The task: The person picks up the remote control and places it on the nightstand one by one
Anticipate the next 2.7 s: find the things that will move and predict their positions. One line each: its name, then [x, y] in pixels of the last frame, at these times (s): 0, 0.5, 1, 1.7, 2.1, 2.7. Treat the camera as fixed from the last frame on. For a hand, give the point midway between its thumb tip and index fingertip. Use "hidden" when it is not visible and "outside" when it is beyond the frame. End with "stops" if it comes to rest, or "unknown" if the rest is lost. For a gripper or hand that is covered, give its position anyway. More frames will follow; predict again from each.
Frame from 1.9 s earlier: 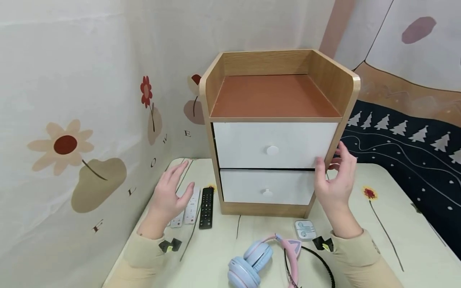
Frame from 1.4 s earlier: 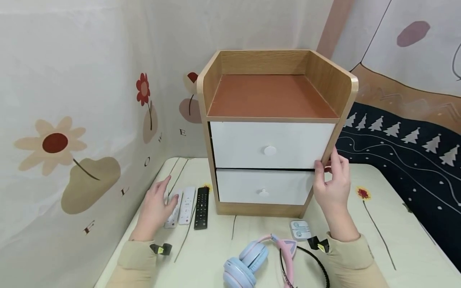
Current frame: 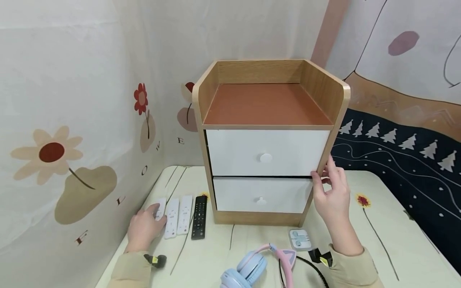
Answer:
white remote control: [160, 210] [160, 206] [166, 178] [164, 110] [198, 77] [272, 91]
left hand: [153, 213] [153, 208] [158, 181] [158, 115] [191, 86] [260, 101]

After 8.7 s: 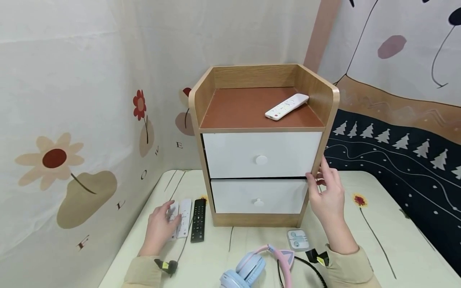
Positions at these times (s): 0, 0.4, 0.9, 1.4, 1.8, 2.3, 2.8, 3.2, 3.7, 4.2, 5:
white remote control: [174, 216] [173, 216] [174, 214] [172, 213] [171, 199] [176, 165] [173, 132] [175, 108] [232, 97] [258, 99] hidden
left hand: [169, 209] [169, 212] [165, 216] [163, 216] [163, 202] [165, 173] [162, 140] [165, 119] [217, 107] [243, 108] unknown

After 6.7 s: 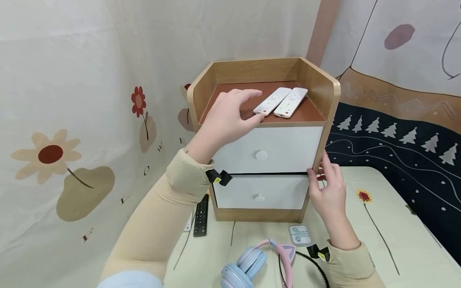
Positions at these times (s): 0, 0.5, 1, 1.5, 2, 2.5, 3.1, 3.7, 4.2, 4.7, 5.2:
white remote control: [188, 225] [188, 225] [188, 225] [188, 225] [188, 225] [188, 225] [185, 205] [182, 205] [179, 198] [157, 164] [170, 124]
left hand: [256, 105] [232, 116] [185, 136] [174, 167] [180, 186] [181, 199] [182, 210] [178, 214] [176, 206] [173, 176] [165, 138]

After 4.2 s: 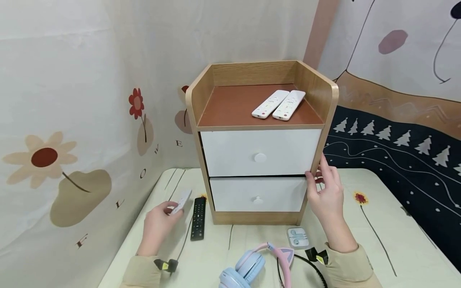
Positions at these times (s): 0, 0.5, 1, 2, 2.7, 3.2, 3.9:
white remote control: [181, 203] [178, 169] [171, 126] [220, 86] [246, 101] [247, 104] [253, 105]
left hand: [173, 209] [170, 179] [162, 140] [207, 102] [233, 113] [236, 114] [246, 114]

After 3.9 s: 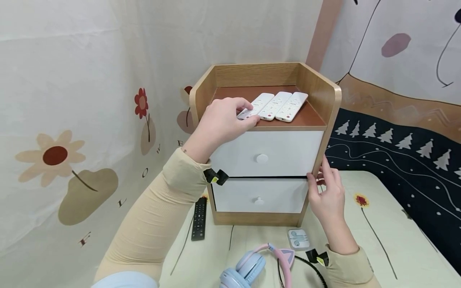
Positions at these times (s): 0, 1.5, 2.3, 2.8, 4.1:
black remote control: [199, 218] [199, 218] [200, 214] [198, 212] [175, 140]
left hand: [249, 115] [182, 176] [195, 216] [187, 219] [167, 150]

